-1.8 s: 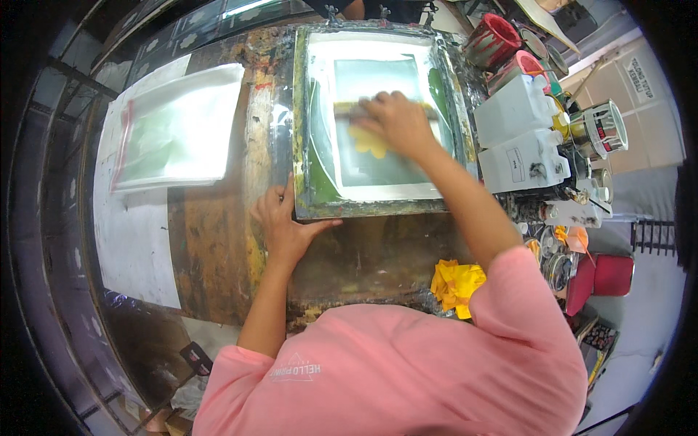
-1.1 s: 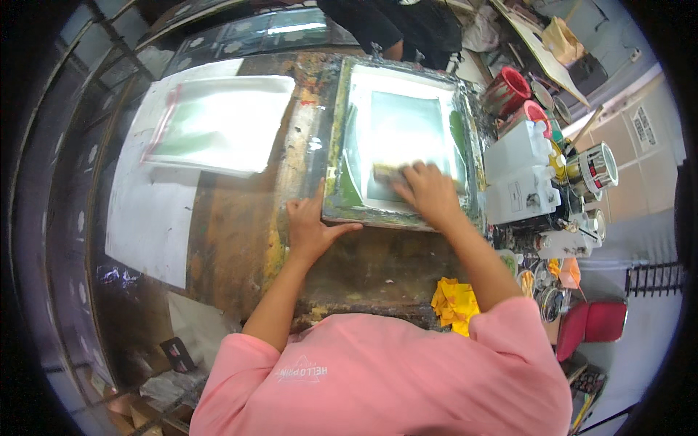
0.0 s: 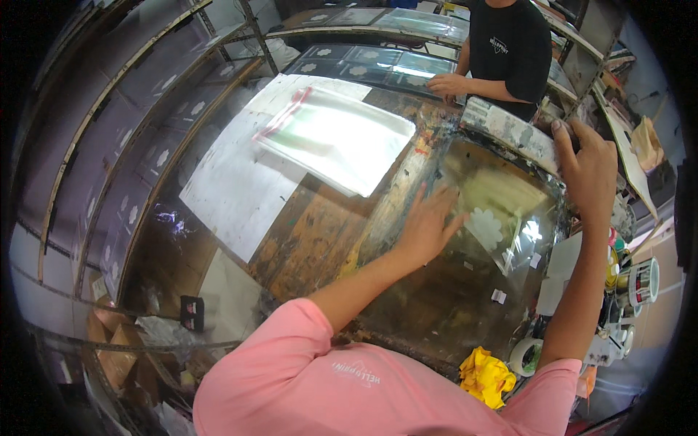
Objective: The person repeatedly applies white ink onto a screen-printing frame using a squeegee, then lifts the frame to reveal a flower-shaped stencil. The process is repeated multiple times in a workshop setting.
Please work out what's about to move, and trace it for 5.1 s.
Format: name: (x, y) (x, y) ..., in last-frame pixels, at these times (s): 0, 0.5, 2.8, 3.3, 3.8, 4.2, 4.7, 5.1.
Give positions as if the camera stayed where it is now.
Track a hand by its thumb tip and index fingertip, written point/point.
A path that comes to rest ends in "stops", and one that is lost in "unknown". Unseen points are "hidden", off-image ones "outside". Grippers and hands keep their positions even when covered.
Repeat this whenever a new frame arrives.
wooden squeegee: (576, 144) (575, 148) hidden (563, 173) (477, 282) (501, 197) (499, 216) (507, 263)
screen-printing frame: (529, 142) (527, 147) (543, 165) (539, 189) (497, 222) (494, 217) (494, 217) (503, 211)
clear plastic sheet: (480, 226) (393, 155) hidden hidden hidden hidden hidden hidden
clear plastic sheet: (338, 140) hidden (470, 236) (475, 229) stops
left hand: (463, 225)/(450, 194) (340, 141)/(330, 124) (479, 313)/(481, 262) (474, 221)/(449, 178) (422, 278)/(410, 229) (420, 281)/(409, 229) (426, 279)/(410, 224) (447, 252)/(419, 205)
right hand: (556, 126)/(569, 135) (554, 134)/(569, 149) (549, 133)/(562, 147) (536, 151)/(555, 149) (454, 285)/(465, 273) (480, 195)/(488, 188) (477, 214)/(487, 208) (483, 256)/(501, 246)

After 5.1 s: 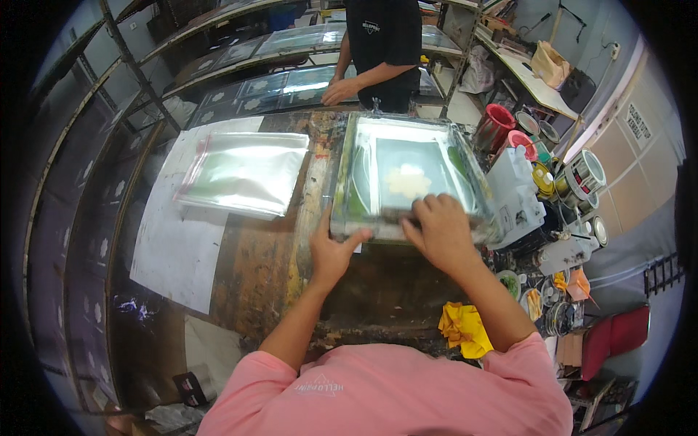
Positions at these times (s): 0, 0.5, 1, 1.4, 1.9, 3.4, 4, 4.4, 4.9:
wooden squeegee: (431, 218) (445, 101) (445, 88) (442, 87) (445, 89) hidden (439, 119) (446, 131) (446, 121)
screen-printing frame: (411, 177) (422, 127) (423, 113) (421, 113) (424, 114) (422, 117) (421, 138) (425, 148) (415, 134)
clear plastic sheet: (395, 203) (395, 203) (378, 183) (278, 157) (274, 131) hidden hidden hidden hidden
clear plastic sheet: (244, 172) (244, 172) (244, 172) (244, 172) (244, 172) (397, 205) (393, 204) stops
left hand: (371, 232)/(333, 203) (373, 255)/(336, 223) (324, 187)/(311, 166) (236, 173)/(223, 159) (268, 205)/(257, 195) (441, 274)/(428, 226) (363, 186)/(318, 151) (427, 281)/(412, 229) (428, 284)/(412, 236)
right hand: (405, 221)/(418, 206) (411, 96)/(429, 94) (411, 80)/(430, 74) (414, 83)/(430, 77) (414, 87)/(433, 84) (413, 71)/(433, 80) (408, 115)/(430, 92) (407, 128)/(429, 107) (408, 112)/(431, 97)

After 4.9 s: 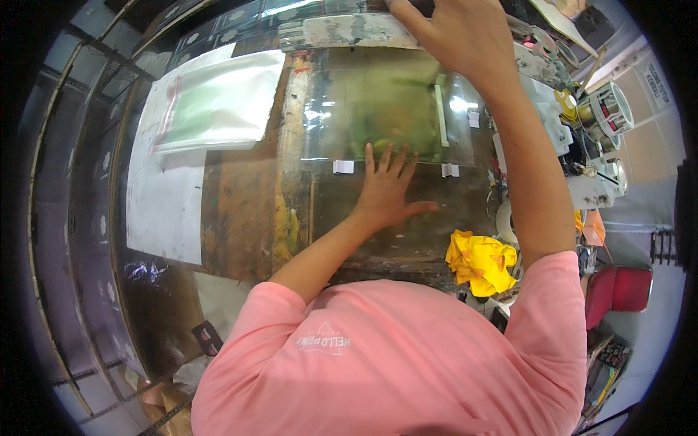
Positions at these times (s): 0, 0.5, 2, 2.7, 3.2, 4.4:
wooden squeegee: (447, 11) (430, 112) (420, 152) (444, 3) outside outside
screen-printing frame: (409, 33) (412, 88) (406, 95) (424, 39) (415, 9) (425, 16)
clear plastic sheet: (384, 118) hidden hidden (406, 105) (373, 80) outside
left hand: (433, 208)/(413, 152) (361, 149)/(328, 115) (361, 180)/(319, 139) (370, 179)/(324, 141) (311, 101)/(296, 85) (229, 102)/(233, 110)
right hand: outside (392, 119)/(408, 91) (393, 159)/(409, 145) outside outside outside

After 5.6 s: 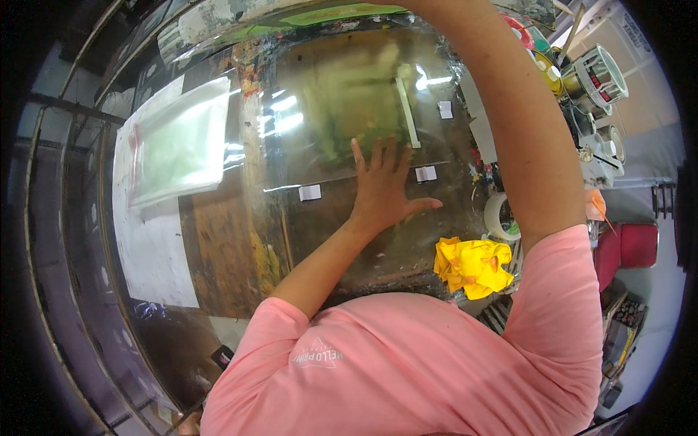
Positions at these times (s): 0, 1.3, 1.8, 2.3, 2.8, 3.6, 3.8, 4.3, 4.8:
wooden squeegee: hidden (383, 113) (380, 137) (357, 51) (387, 162) outside outside outside outside
screen-printing frame: (349, 13) (364, 90) (365, 104) (365, 104) (365, 103) outside outside outside (335, 6)
clear plastic sheet: (349, 129) hidden hidden hidden hidden (352, 119) (347, 107) (193, 132) (183, 112)
clear plastic sheet: (180, 144) (180, 144) (180, 144) (180, 144) (180, 144) (180, 144) (180, 144) (179, 151) (178, 159)
left hand: (437, 207)/(406, 144) (321, 176)/(275, 135) (339, 214)/(292, 175) (337, 213)/(282, 172) (332, 200)/(282, 169) (341, 176)/(299, 145) (295, 124)/(269, 103) (154, 173)/(138, 162) (245, 171)/(226, 145)
right hand: outside (346, 135)/(364, 105) (356, 156)/(362, 136) (332, 63)/(339, 50) (359, 175)/(373, 152) outside outside outside outside

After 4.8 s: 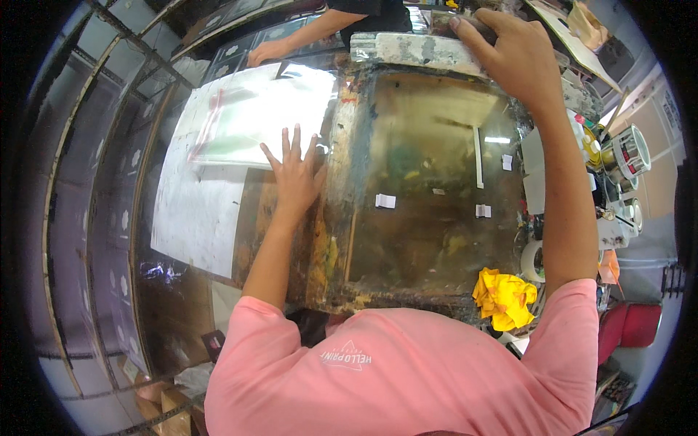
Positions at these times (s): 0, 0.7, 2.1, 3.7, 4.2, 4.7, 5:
wooden squeegee: (491, 33) hidden hidden (442, 93) (460, 187) (488, 61) (490, 37)
screen-printing frame: (458, 56) (471, 62) (467, 67) (438, 148) (451, 139) (477, 94) (481, 68)
clear plastic sheet: (262, 133) (422, 153) (432, 159) hidden hidden (471, 148) (486, 142)
left hand: (324, 167)/(317, 137) (457, 227)/(441, 171) (487, 235)/(470, 182) (397, 232)/(361, 180) (392, 203)/(359, 168) (395, 208)/(355, 170) (404, 176)/(377, 148)
right hand: (457, 27)/(481, 29) (454, 20)/(480, 33) (454, 11)/(482, 28) (420, 90)/(429, 86) (428, 192)/(443, 175) (436, 51)/(462, 55) (436, 19)/(462, 28)

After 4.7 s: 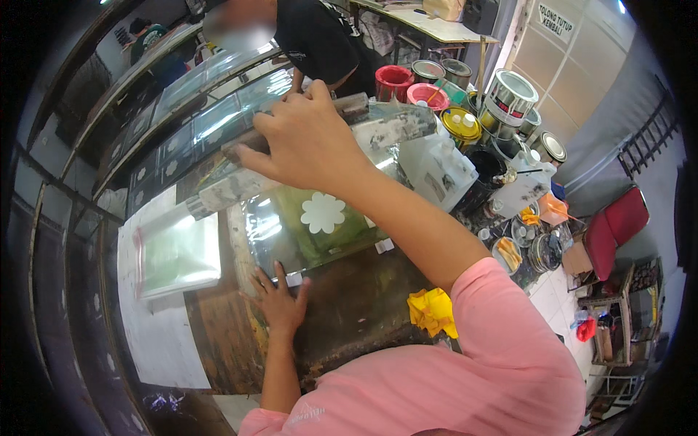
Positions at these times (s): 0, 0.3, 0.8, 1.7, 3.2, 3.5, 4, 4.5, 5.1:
wooden squeegee: (297, 129) (290, 103) (284, 103) (287, 95) hidden hidden hidden hidden (350, 257)
screen-printing frame: (311, 158) (304, 132) (293, 136) (295, 124) (287, 136) (288, 137) (288, 137) (284, 137) (328, 200)
clear plastic sheet: (316, 216) (321, 206) (218, 227) (105, 274) (105, 274) hidden hidden hidden hidden
clear plastic sheet: (180, 251) (180, 251) (179, 252) (177, 253) (314, 217) (318, 218) (320, 219) (310, 227) hidden
left hand: (310, 280)/(262, 262) (299, 252)/(268, 238) (188, 250)/(175, 239) (206, 260)/(198, 263) (392, 265)/(347, 221) (395, 269)/(357, 223) (396, 269)/(364, 227) (335, 234)/(302, 215) (319, 291)/(275, 265)
right hand: (244, 154)/(275, 135) (232, 125)/(266, 110) (240, 120)/(271, 102) (254, 113)/(283, 92) (232, 100)/(274, 90) (234, 103)/(273, 87) (235, 104)/(272, 91) (238, 115)/(282, 98) (331, 274)/(337, 258)

